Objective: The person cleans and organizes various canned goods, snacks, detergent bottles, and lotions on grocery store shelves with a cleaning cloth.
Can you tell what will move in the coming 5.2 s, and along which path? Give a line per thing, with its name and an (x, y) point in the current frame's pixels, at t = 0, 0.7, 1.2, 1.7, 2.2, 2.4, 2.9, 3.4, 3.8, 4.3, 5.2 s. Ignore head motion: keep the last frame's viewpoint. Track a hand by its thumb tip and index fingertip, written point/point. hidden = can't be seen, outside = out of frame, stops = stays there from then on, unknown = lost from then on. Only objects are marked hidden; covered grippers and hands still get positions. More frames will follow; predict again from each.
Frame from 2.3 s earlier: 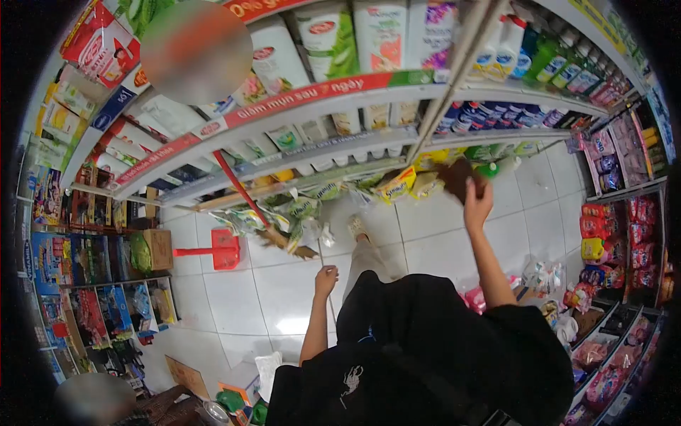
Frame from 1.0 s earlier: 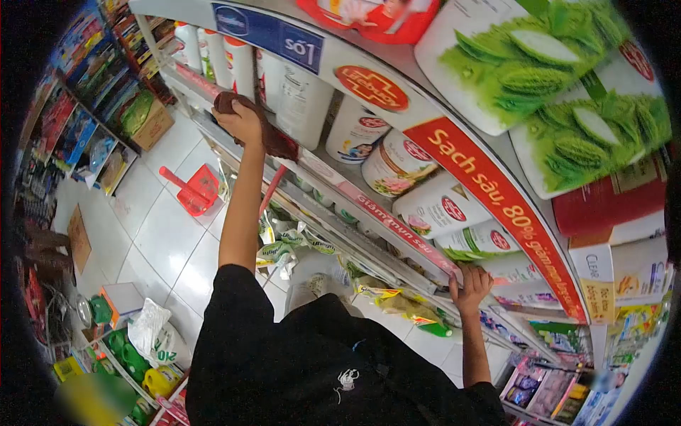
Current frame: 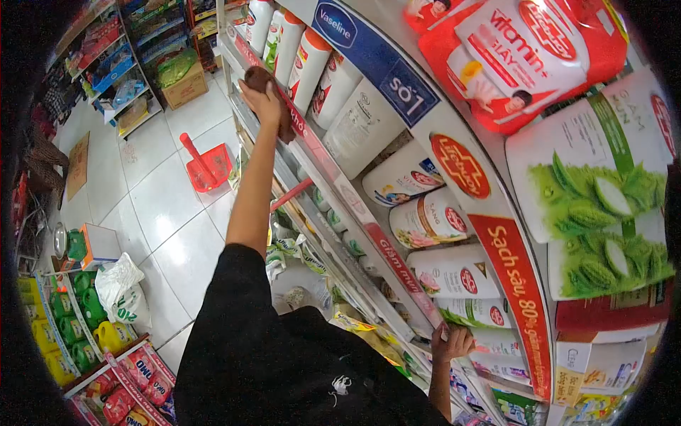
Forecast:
brown cleaning cloth: (268, 98) (311, 154) (379, 248) (313, 162) (324, 177) (284, 125) (310, 164) (391, 277) (434, 335) (452, 372) (548, 409)
left hand: (271, 81)/(243, 79) (309, 143)/(285, 133) (383, 251)/(357, 234) (308, 145)/(280, 144) (310, 156)/(288, 152) (268, 106)/(248, 116) (299, 152)/(274, 145) (388, 280)/(368, 267) (427, 339)/(417, 326) (451, 381)/(443, 367) (544, 421)/(556, 419)
right hand: (444, 324)/(452, 326) (443, 323)/(451, 326) (443, 324)/(453, 324) (443, 321)/(451, 322) (447, 322)/(451, 325) (447, 322)/(451, 325) (443, 322)/(452, 322) (449, 336)/(457, 330) (447, 378)/(450, 375) (441, 392)/(442, 389) (563, 418)/(570, 415)

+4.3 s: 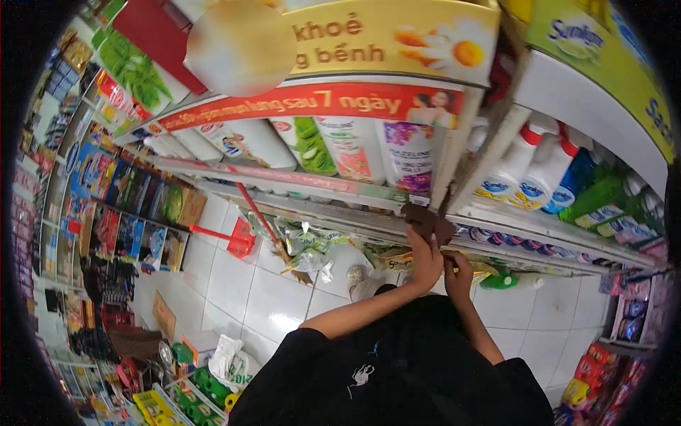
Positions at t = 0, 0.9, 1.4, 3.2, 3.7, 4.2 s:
brown cleaning cloth: (428, 224) (430, 98) (222, 25) hidden hidden (119, 134)
left hand: (433, 235)/(410, 224) (549, 145)/(524, 88) (219, 20)/(188, 34) unknown

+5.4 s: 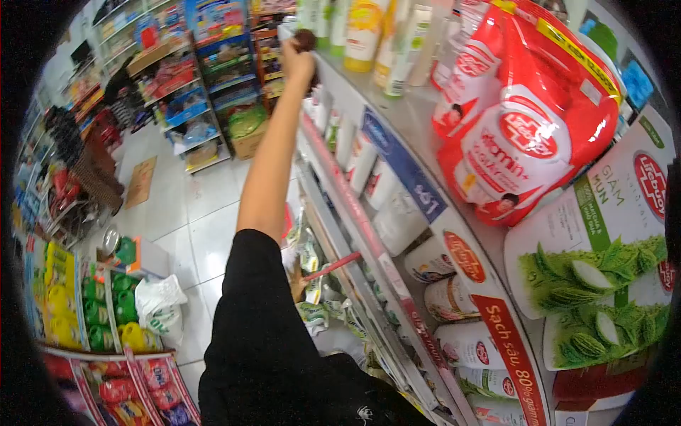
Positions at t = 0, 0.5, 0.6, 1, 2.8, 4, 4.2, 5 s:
brown cleaning cloth: hidden hidden hidden (446, 198) hidden hidden hidden outside

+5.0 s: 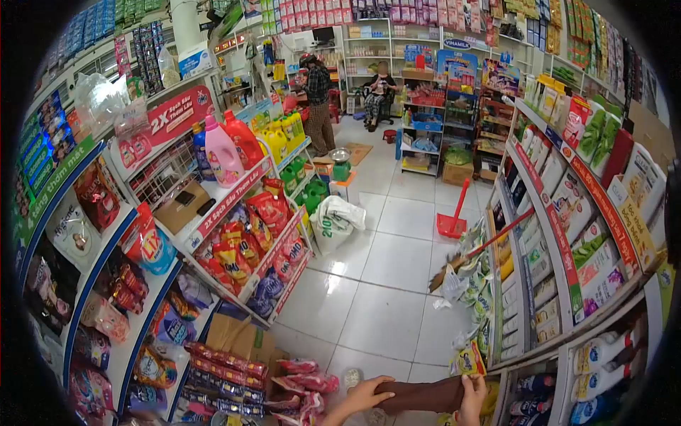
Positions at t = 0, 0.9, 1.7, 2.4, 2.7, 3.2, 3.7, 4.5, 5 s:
brown cleaning cloth: (421, 395) outside outside hidden hidden hidden hidden hidden hidden
left hand: (393, 393)/(392, 379) outside outside outside outside outside outside unknown
right hand: (465, 377)/(466, 372) outside outside unknown

